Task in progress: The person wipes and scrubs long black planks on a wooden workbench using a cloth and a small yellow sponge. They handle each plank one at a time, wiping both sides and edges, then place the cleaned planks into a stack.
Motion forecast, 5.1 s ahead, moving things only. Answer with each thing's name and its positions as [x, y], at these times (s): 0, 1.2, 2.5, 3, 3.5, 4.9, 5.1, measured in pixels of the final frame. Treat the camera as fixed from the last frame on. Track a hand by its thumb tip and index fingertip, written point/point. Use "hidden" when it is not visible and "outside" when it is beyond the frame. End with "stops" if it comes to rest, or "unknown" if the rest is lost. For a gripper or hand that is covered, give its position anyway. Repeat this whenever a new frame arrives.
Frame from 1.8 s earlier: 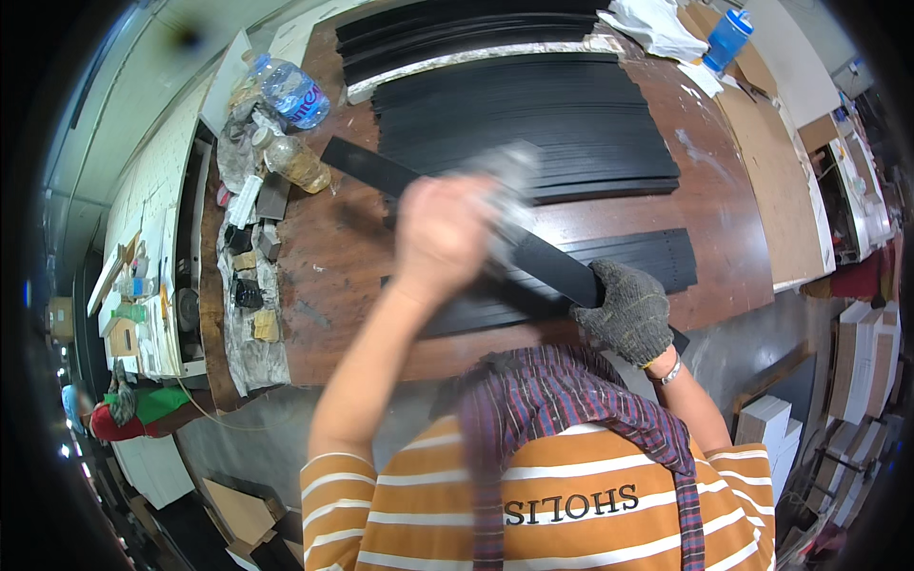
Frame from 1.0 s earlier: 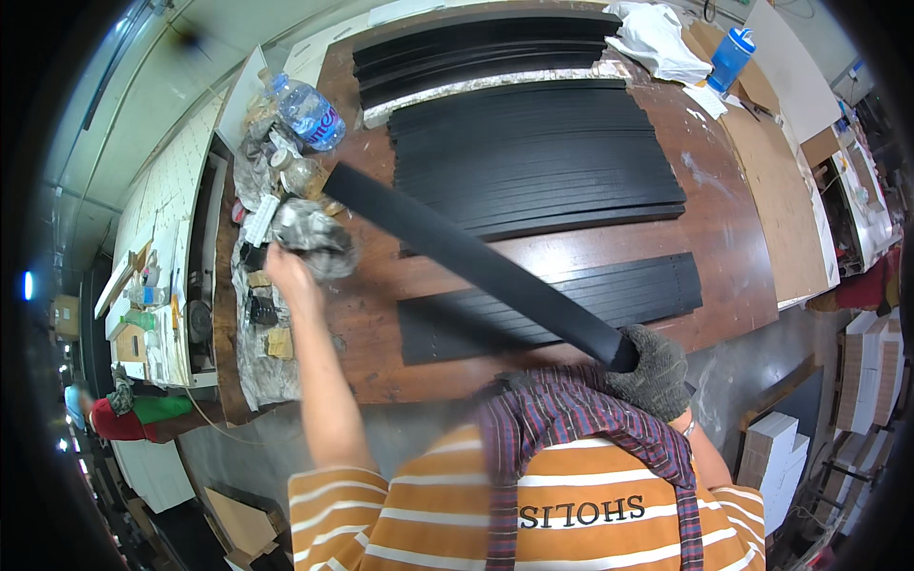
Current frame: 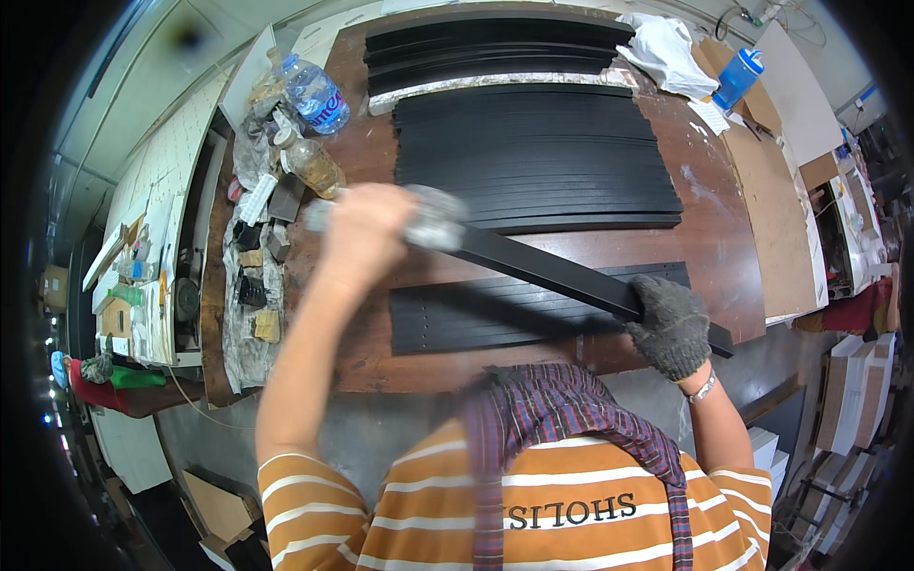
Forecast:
stained grey-white cloth: [426, 218] [316, 322] [442, 231] [497, 237] [582, 238] [444, 315] [422, 331]
long black plank: [526, 263] [545, 243] [557, 229] stops
long black plank: [507, 280] [507, 280] [550, 270] [540, 207] [629, 261] [647, 278] [623, 290]
left hand: [392, 226]/[407, 208] [300, 340]/[292, 312] [423, 261]/[440, 231] [483, 234]/[476, 201] [589, 281]/[591, 252] [432, 312]/[440, 277] [410, 331]/[420, 293]
right hand: [630, 324]/[631, 289] [608, 255]/[609, 234] [607, 328]/[626, 303] [567, 309]/[595, 286] [649, 187]/[620, 176] [728, 267]/[702, 249] [686, 280]/[669, 261]

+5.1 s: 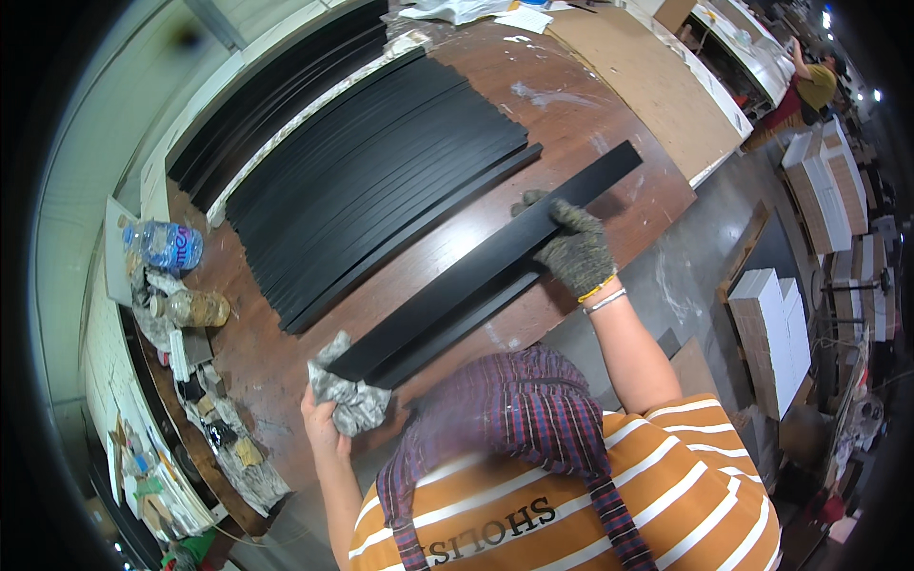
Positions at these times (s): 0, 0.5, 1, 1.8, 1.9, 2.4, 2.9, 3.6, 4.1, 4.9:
stained grey-white cloth: [348, 394] [345, 420] [359, 412] [406, 365] [408, 354] [403, 335] [337, 310] [422, 301] [360, 317] [391, 347]
long black plank: [478, 267] [462, 281] [482, 268] [503, 262] [497, 255] [532, 263] [501, 242] [485, 266] [449, 282] [366, 294]
left hand: [338, 399]/[328, 363] [338, 428]/[328, 393] [347, 415]/[346, 383] [398, 394]/[399, 377] [397, 386]/[394, 369] [421, 373]/[419, 351] [374, 349]/[350, 336] [436, 332]/[430, 336] [379, 360]/[367, 352] [361, 325]/[377, 326]
right hand: [559, 205]/[531, 196] [523, 243]/[500, 223] [518, 218]/[496, 219] [547, 183]/[520, 194] [537, 176]/[516, 185] [611, 156]/[555, 145] [529, 211]/[492, 182] [498, 229]/[470, 205] [507, 286]/[483, 246] [472, 358]/[489, 317]

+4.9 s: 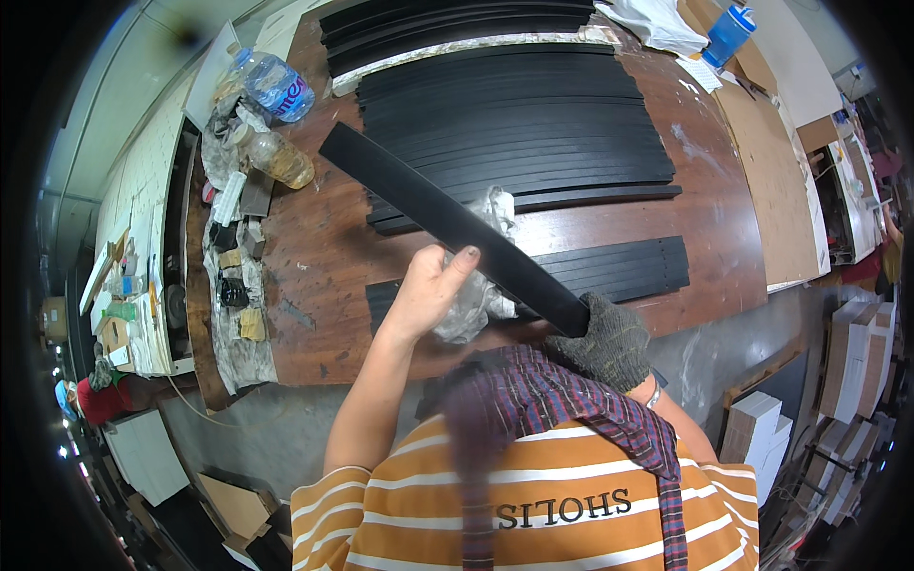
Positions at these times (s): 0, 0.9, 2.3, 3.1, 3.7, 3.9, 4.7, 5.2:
stained grey-white cloth: [474, 293] [321, 166] [342, 172] stops
long black plank: [464, 233] [452, 281] [448, 311] [409, 349] [396, 341] [380, 322] [378, 311] [421, 316]
thin metal scraper blade: [297, 314] [297, 314] [351, 284] [309, 257] [296, 269] [346, 343] [457, 436] [332, 321]
left hand: [471, 259]/[477, 267] [289, 244]/[288, 238] [357, 298]/[356, 284] [313, 263]/[307, 263] [311, 281]/[305, 285] [368, 354]/[359, 358] [443, 419]/[440, 421] [260, 312]/[255, 308]
right hand: [550, 340]/[580, 311] [537, 356]/[561, 319] [583, 383]/[574, 352] [500, 473]/[514, 439] [481, 456]/[496, 431] [464, 430]/[482, 405] [464, 385]/[453, 364] [532, 421]/[531, 401]

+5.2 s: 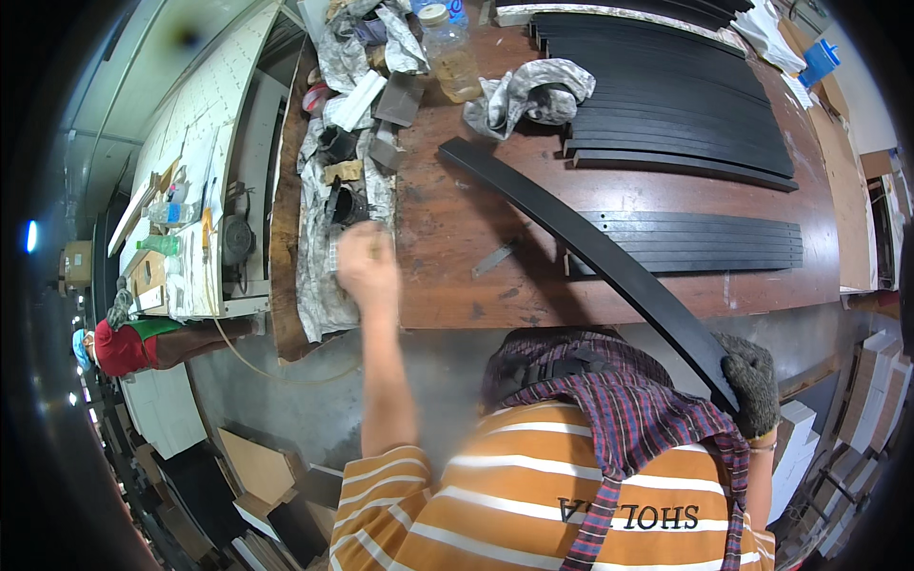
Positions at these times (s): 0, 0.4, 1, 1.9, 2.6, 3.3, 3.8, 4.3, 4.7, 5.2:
stained grey-white cloth: [531, 94] [531, 94] [531, 94] [531, 94] [531, 94] [531, 94] [544, 87] [713, 276] [592, 226] [574, 152]
long black plank: [607, 257] [606, 264] [609, 259] [618, 248] [648, 228] [664, 238] [653, 238] [620, 223] [659, 276] [642, 249]
small yellow sponge: [372, 250] [371, 250] [505, 200] [450, 172] [688, 264] [397, 238] stops
left hand: [389, 236]/[383, 229] [365, 253]/[352, 245] [487, 220]/[504, 195] [446, 200]/[453, 167] [650, 293]/[660, 250] [401, 245]/[376, 225] [528, 98]/[497, 74] [713, 293]/[757, 254] [608, 239]/[627, 219] [581, 151]/[608, 133]
right hand: [719, 367]/[713, 350] [722, 375]/[713, 357] [723, 387]/[728, 363] [744, 327]/[732, 326] [764, 299]/[760, 278] [773, 286]/[745, 269] [771, 290]/[747, 277] [737, 309]/[742, 282] [747, 338]/[747, 320] [708, 379]/[723, 351]

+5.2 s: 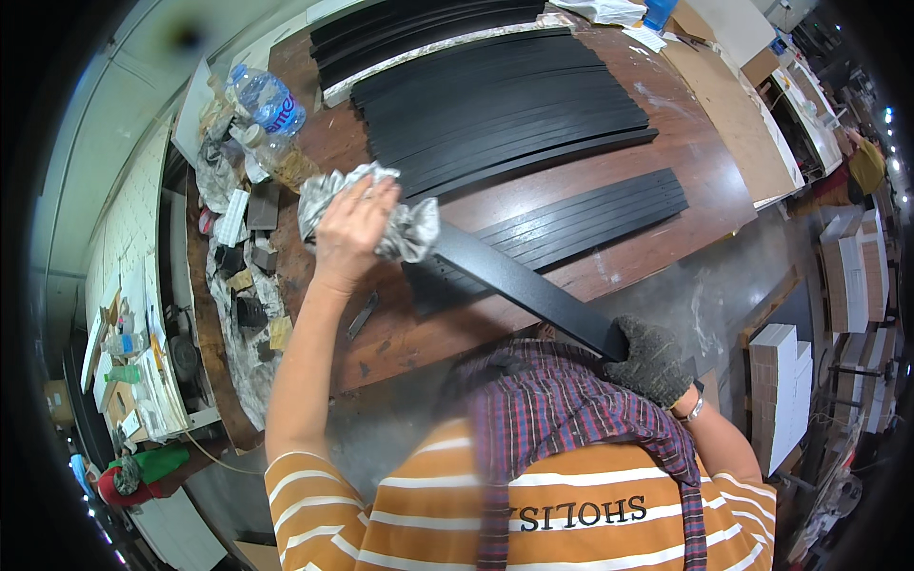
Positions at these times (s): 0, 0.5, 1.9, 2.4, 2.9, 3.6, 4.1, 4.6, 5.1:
stained grey-white cloth: [371, 214] [549, 295] [478, 247] [492, 254] [452, 273] [366, 235] [376, 322] [380, 311] [431, 268]
long black plank: [486, 266] [466, 234] [510, 218] [515, 216] [460, 236] [514, 212] [558, 166] [536, 166] [536, 166]
long black plank: [546, 208] [546, 208] [546, 208] [546, 208] [546, 208] [546, 208] [546, 208] [547, 198] [544, 170]
left hand: [384, 208]/[399, 182] [554, 294]/[578, 263] [508, 230]/[496, 215] [529, 263]/[514, 247] [484, 274]/[478, 273] [353, 205]/[346, 200] [339, 304]/[328, 300] [349, 295]/[339, 292] [434, 245]/[411, 246]
right hand: [603, 361]/[612, 328] [583, 342]/[593, 314] [594, 360]/[584, 341] [591, 364]/[577, 342] [552, 367]/[548, 358] [616, 287]/[614, 266] [599, 181]/[588, 163] [570, 201]/[569, 194] [572, 187]/[586, 182]

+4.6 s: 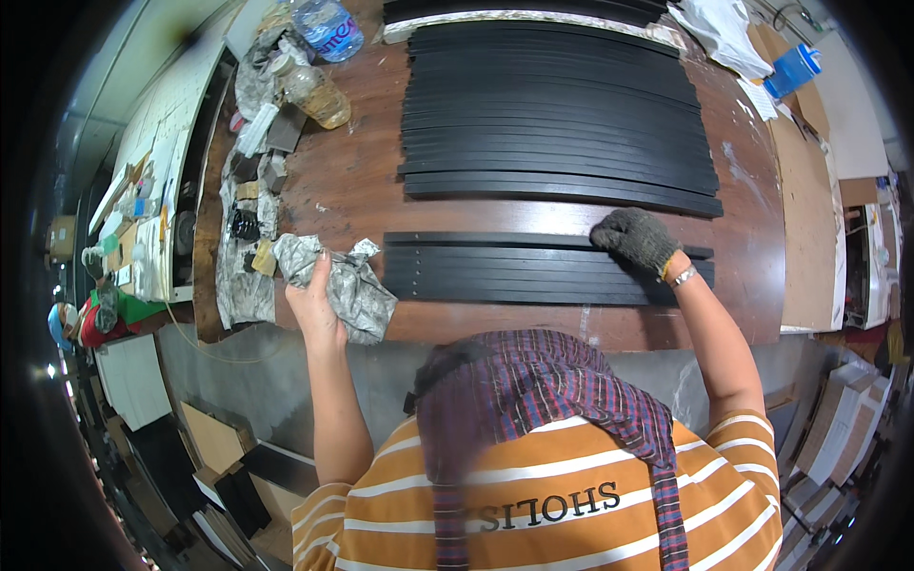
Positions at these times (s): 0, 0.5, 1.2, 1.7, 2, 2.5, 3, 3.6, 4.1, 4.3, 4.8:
stained grey-white cloth: [343, 283] [405, 260] [449, 307] [478, 265] [278, 163] [283, 166] [503, 67] [458, 104] [465, 223] [515, 259] [469, 230]
long black plank: [550, 240] [539, 226] [417, 250] [394, 227] [434, 263] [430, 244] outside [611, 261] [656, 255] [653, 218] [496, 237]
left hand: [324, 254]/[318, 245] [418, 237]/[401, 225] [456, 264]/[469, 258] [499, 289]/[535, 268] [287, 174]/[287, 147] [300, 129]/[304, 128] [476, 155]/[484, 121] [514, 174]/[488, 164] [478, 241]/[464, 233] [504, 276]/[483, 262] [513, 225]/[501, 206]
right hand: [591, 238]/[597, 228] [591, 233]/[615, 230] [525, 352]/[544, 319] [528, 334]/[551, 303] [549, 357]/[571, 334] [552, 351]/[579, 331] [615, 150]/[629, 99] [786, 209]/[757, 170] [773, 194]/[733, 169] [710, 146]/[659, 134] [568, 269]/[539, 281]

